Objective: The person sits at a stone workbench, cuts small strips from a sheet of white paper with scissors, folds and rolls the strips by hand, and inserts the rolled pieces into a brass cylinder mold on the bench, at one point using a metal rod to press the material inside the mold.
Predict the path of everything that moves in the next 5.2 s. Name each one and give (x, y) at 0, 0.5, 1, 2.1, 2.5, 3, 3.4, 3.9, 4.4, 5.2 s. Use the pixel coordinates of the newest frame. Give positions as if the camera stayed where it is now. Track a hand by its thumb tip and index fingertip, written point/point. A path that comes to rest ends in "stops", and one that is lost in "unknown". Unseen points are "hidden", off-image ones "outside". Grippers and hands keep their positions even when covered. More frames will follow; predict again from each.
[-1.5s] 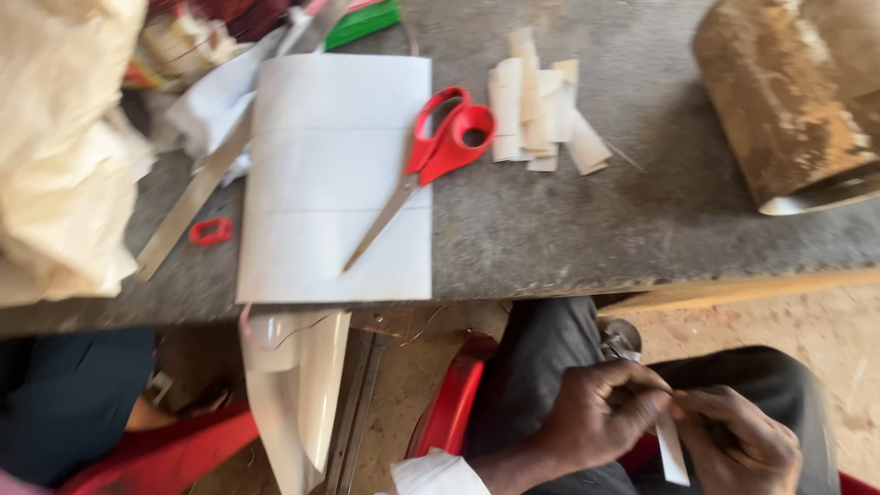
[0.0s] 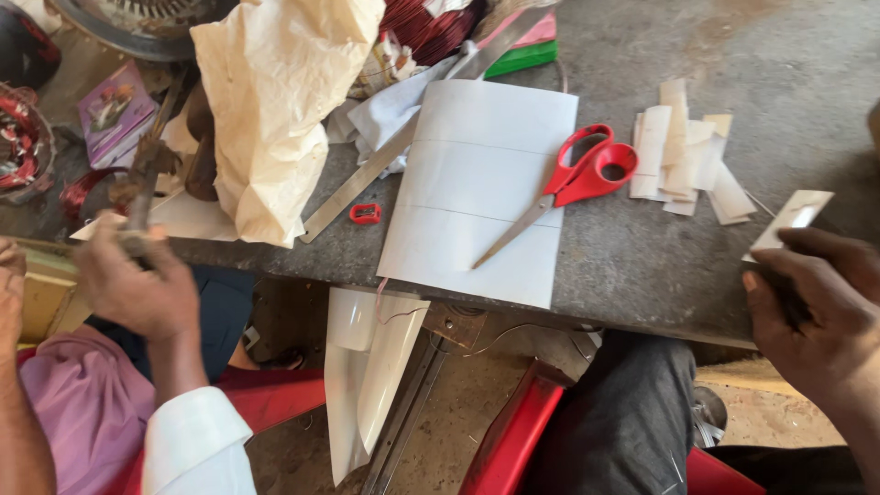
brass cylinder mold: (875, 124) (875, 124) (875, 124) outside outside outside outside outside outside outside
metal rod with flared ends: (139, 209) (327, 279) (782, 448) outside outside outside hidden hidden hidden hidden
right hand: (751, 273)/(766, 261) (729, 288)/(769, 241) (661, 492)/(642, 411) outside outside outside outside outside outside outside

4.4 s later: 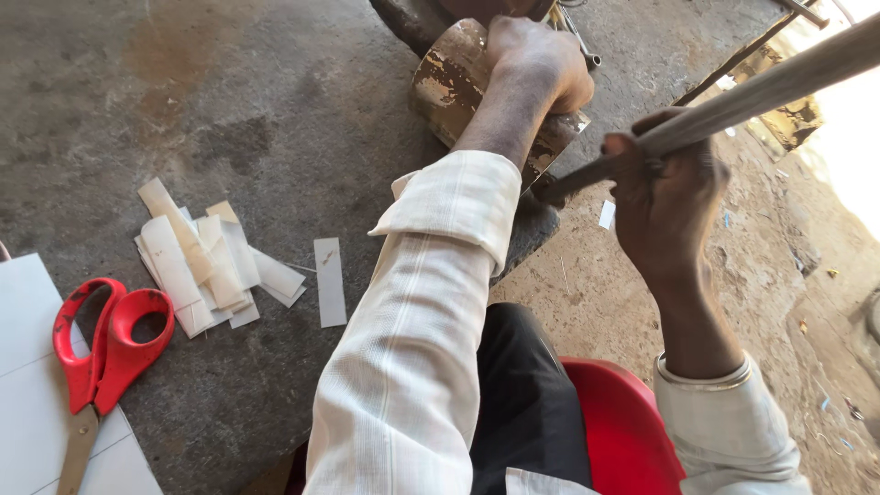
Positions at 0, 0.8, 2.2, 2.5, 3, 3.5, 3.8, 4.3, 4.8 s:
brass cylinder mold: (492, 100) (486, 117) (486, 116) (478, 125) (489, 122) (488, 115) (493, 112) stops
metal rod with flared ends: (722, 113) (681, 104) (708, 157) (712, 157) (688, 159) (701, 167) (702, 172) (714, 158) (711, 163)
left hand: (564, 87)/(552, 76) (563, 89)/(547, 81) (557, 83)/(538, 78) (550, 84)/(527, 79) (567, 66)/(549, 70) (562, 65)/(559, 83) (564, 60)/(565, 78) (573, 64)/(568, 88) (566, 67)/(564, 78)
right hand: (610, 135)/(635, 132) (613, 121)/(632, 122) (658, 138)/(681, 139) (654, 157)/(676, 151) (624, 151)/(645, 144) (609, 160)/(642, 152) (618, 161)/(648, 150) (627, 162)/(652, 151) (626, 161)/(662, 143)

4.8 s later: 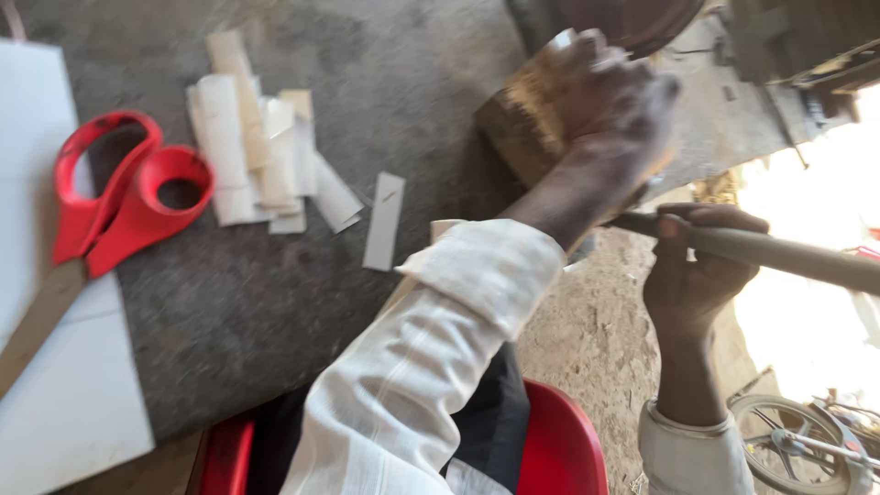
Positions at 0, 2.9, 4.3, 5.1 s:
brass cylinder mold: (568, 124) (535, 160) (461, 180) (496, 170)
metal rod with flared ends: (756, 249) (535, 365) (531, 355) (533, 352)
left hand: (648, 115)/(644, 124) (591, 122)/(572, 118) (423, 197)/(430, 170) (518, 147)/(514, 106)
right hand: (684, 219)/(715, 215) (502, 377)/(493, 370) (501, 370)/(491, 361) (506, 363)/(496, 357)

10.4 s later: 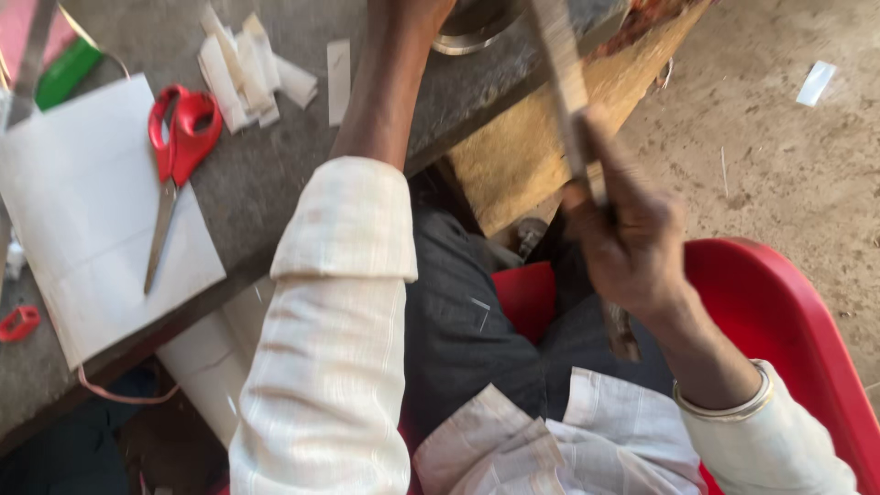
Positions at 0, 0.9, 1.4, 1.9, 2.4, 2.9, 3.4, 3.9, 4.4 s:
white paper strip: (338, 83) (338, 83) (338, 83) (338, 83) (338, 83) (338, 83) (338, 83) (338, 83) (466, 281)
metal rod with flared ends: (580, 144) (603, 241) (636, 305) (632, 308) (520, 234) (29, 409) outside outside outside
right hand: (563, 192)/(579, 120) (596, 262)/(611, 197) (631, 300)/(642, 252) (625, 308)/(636, 258) (543, 285)/(522, 244) (721, 244)/(706, 231) (800, 240)/(783, 226) (729, 255)/(719, 251) (593, 348)/(606, 316)

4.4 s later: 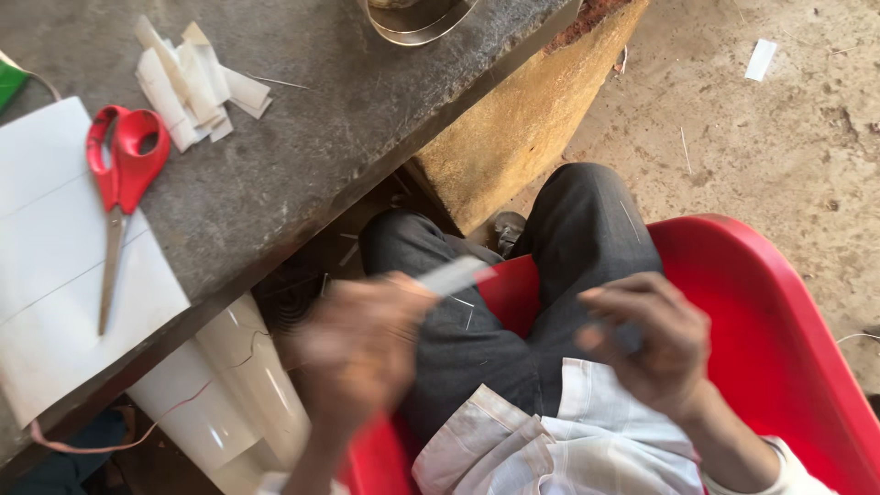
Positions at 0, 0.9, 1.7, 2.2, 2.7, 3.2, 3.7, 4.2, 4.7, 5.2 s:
white paper strip: (448, 279) (518, 365) (523, 378) (522, 362) (511, 359) (506, 329) (521, 376) (519, 374) (517, 377) (520, 362)
left hand: (418, 304)/(433, 292) (499, 321)/(502, 310) (504, 331)/(506, 323) (506, 328)/(507, 318) (510, 331)/(512, 331) (498, 321)/(478, 307) (514, 326)/(513, 323) stops
right hand: (581, 334)/(590, 301) (517, 324)/(515, 318) (519, 332)/(516, 322) (527, 320)/(527, 314) (531, 340)/(525, 333) (529, 332)/(525, 312) (530, 330)/(526, 316) (530, 330)/(525, 316) (528, 332)/(524, 322) (532, 321)/(532, 313)

